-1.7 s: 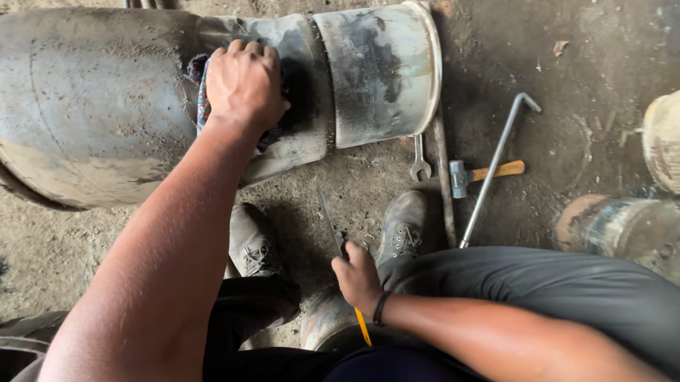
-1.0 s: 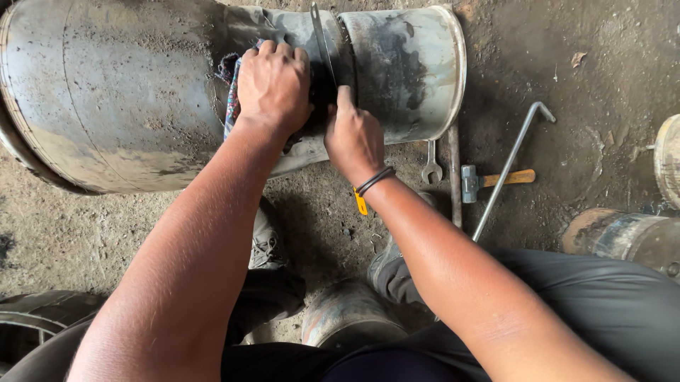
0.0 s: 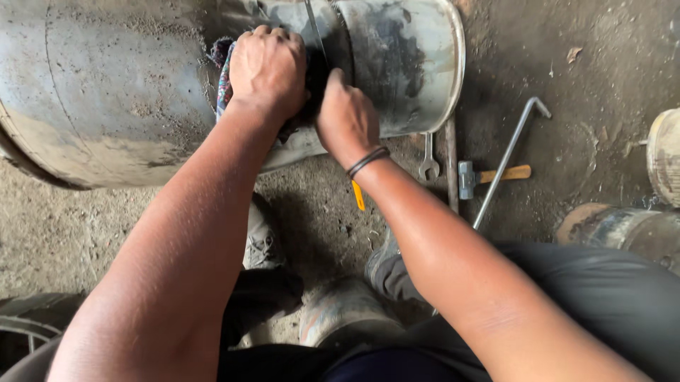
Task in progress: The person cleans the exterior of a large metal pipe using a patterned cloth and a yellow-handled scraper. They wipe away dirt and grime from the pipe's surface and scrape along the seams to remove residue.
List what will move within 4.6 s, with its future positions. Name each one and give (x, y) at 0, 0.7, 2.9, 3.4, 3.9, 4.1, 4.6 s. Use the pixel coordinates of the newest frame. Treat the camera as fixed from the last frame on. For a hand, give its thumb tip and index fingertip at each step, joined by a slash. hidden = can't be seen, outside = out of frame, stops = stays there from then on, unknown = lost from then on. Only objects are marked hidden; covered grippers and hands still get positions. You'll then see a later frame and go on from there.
patterned cloth: (228, 76) (219, 78) hidden (214, 80) (250, 84) (252, 89) (256, 80)
yellow-handled scraper blade: (336, 98) (330, 85) (324, 95) (348, 136) (390, 142) (380, 134) (371, 163)
left hand: (303, 86)/(287, 51) (293, 72)/(280, 54) unknown
right hand: (336, 94)/(335, 89) (329, 60)/(325, 63) (303, 50)/(305, 58) (347, 129)/(345, 120) (384, 135)/(384, 136) (376, 129)/(376, 131) (363, 152)/(371, 98)

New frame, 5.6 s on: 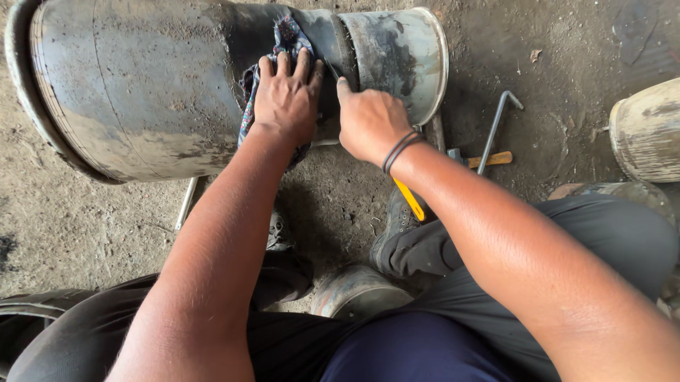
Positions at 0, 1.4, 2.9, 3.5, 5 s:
patterned cloth: (274, 85) (270, 91) (273, 93) (278, 97) (281, 103)
yellow-handled scraper blade: (372, 138) (372, 111) (375, 123) (392, 137) (385, 154)
left hand: (309, 110)/(318, 58) (320, 129)/(303, 45) (325, 139)/(316, 50) (322, 136)/(321, 55) (321, 136)/(319, 58)
right hand: (357, 118)/(346, 79) (345, 96)/(361, 107) (358, 122)/(366, 124) (372, 128)/(379, 138) (372, 144)/(379, 149)

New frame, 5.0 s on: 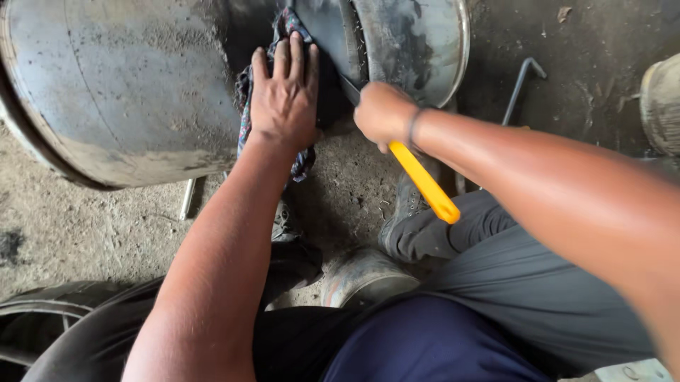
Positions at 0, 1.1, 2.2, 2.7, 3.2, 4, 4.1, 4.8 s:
yellow-handled scraper blade: (387, 136) (351, 107) (389, 139) (356, 110) (362, 122) (357, 112) (350, 104) (385, 128)
left hand: (318, 122)/(308, 38) (314, 119)/(309, 41) (309, 100)/(322, 59) (308, 91)/(323, 53) (320, 105)/(328, 62) (310, 100)/(317, 64) (302, 104)/(303, 74) (309, 101)/(325, 62)
right hand: (372, 127)/(381, 132) (340, 95)/(341, 106) (358, 98)/(368, 98) (338, 85)/(340, 100) (344, 101)/(347, 115) (339, 86)/(342, 98) (337, 87)/(342, 103) (360, 106)/(366, 121)

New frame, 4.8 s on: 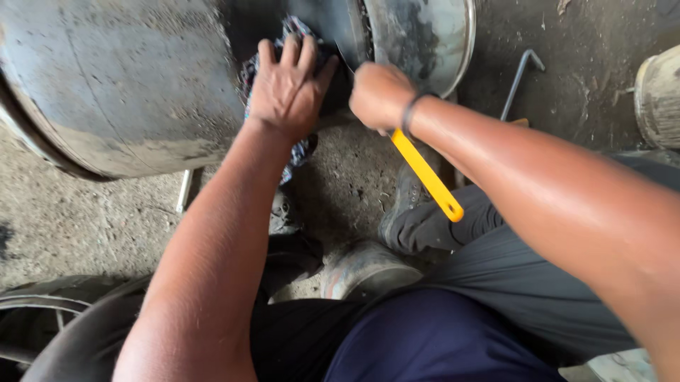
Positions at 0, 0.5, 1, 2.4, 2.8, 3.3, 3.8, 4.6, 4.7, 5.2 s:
patterned cloth: (278, 87) (281, 81) (287, 86) (280, 91) (281, 91) (284, 98) (285, 99) (282, 104) (283, 99) (277, 93)
yellow-handled scraper blade: (389, 125) (391, 130) (393, 136) (378, 143) (361, 138) (361, 136) (362, 132) (393, 155) (378, 139) (373, 136)
left hand: (312, 97)/(329, 57) (313, 95)/(330, 56) (315, 103)/(332, 57) (317, 102)/(331, 57) (319, 99)/(328, 60) (321, 99)/(327, 63) (322, 107)/(329, 67) (320, 105)/(329, 66) (318, 100)/(325, 62) (315, 89)/(323, 51)
right hand: (363, 102)/(369, 118) (370, 115)/(374, 126) (376, 120)/(378, 131) (364, 119)/(365, 122) (349, 102)/(347, 107) (348, 104)/(348, 110) (351, 108)/(350, 117) (376, 134)/(384, 144) (364, 123)/(368, 133) (361, 120)/(364, 127)

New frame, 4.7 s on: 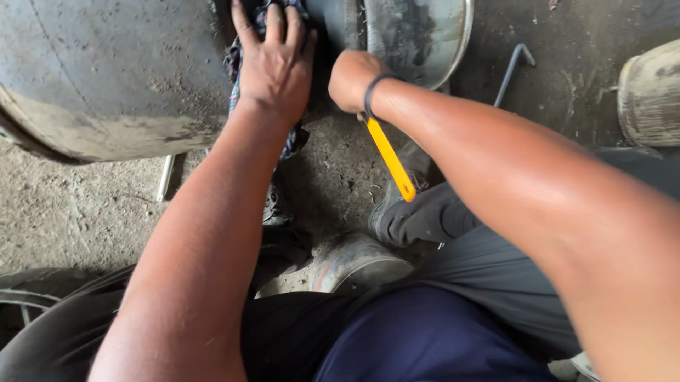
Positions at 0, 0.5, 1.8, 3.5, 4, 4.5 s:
patterned cloth: (265, 62) (258, 55) (275, 75) hidden hidden (273, 108)
yellow-handled scraper blade: (364, 110) (359, 107) (390, 143) (362, 121) (362, 117) (379, 179)
left hand: (301, 64)/(309, 23) (298, 52)/(306, 11) (305, 85)/(320, 5) unknown
right hand: (350, 93)/(354, 103) (347, 90)/(350, 97) (357, 106)/(365, 114) (342, 91)/(345, 93) (345, 96)/(346, 97) (340, 139)/(349, 142)

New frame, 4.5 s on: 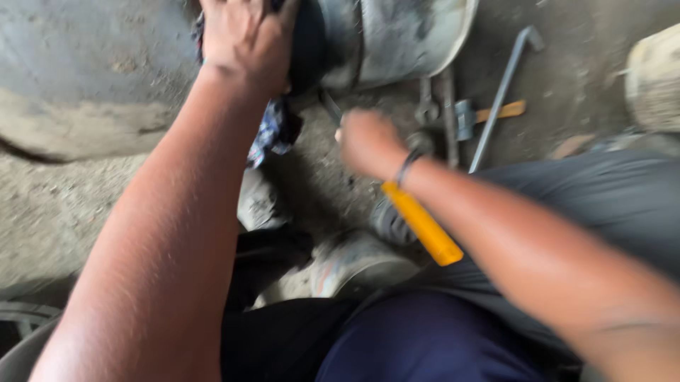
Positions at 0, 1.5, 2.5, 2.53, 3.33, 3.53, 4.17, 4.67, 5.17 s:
large metal pipe: (202, 45) (202, 45) (205, 21) (202, 19) (216, 47) (198, 64) (184, 68) (197, 56) (191, 53)
patterned cloth: (268, 106) (349, 104) outside outside outside outside outside outside outside
yellow-handled scraper blade: (380, 176) (370, 118) (455, 64) (454, 62) (471, 12) (474, 43) (453, 41) (448, 49) (439, 73)
left hand: (282, 80)/(283, 0) (349, 69)/(367, 70) outside outside outside outside outside outside outside
right hand: (339, 136)/(348, 139) (359, 58)/(347, 66) (447, 43)/(449, 55) (445, 42)/(447, 53) outside/(458, 11) (475, 5)/(468, 23) (454, 11)/(451, 26) (456, 20)/(451, 37) (455, 38)/(444, 56)

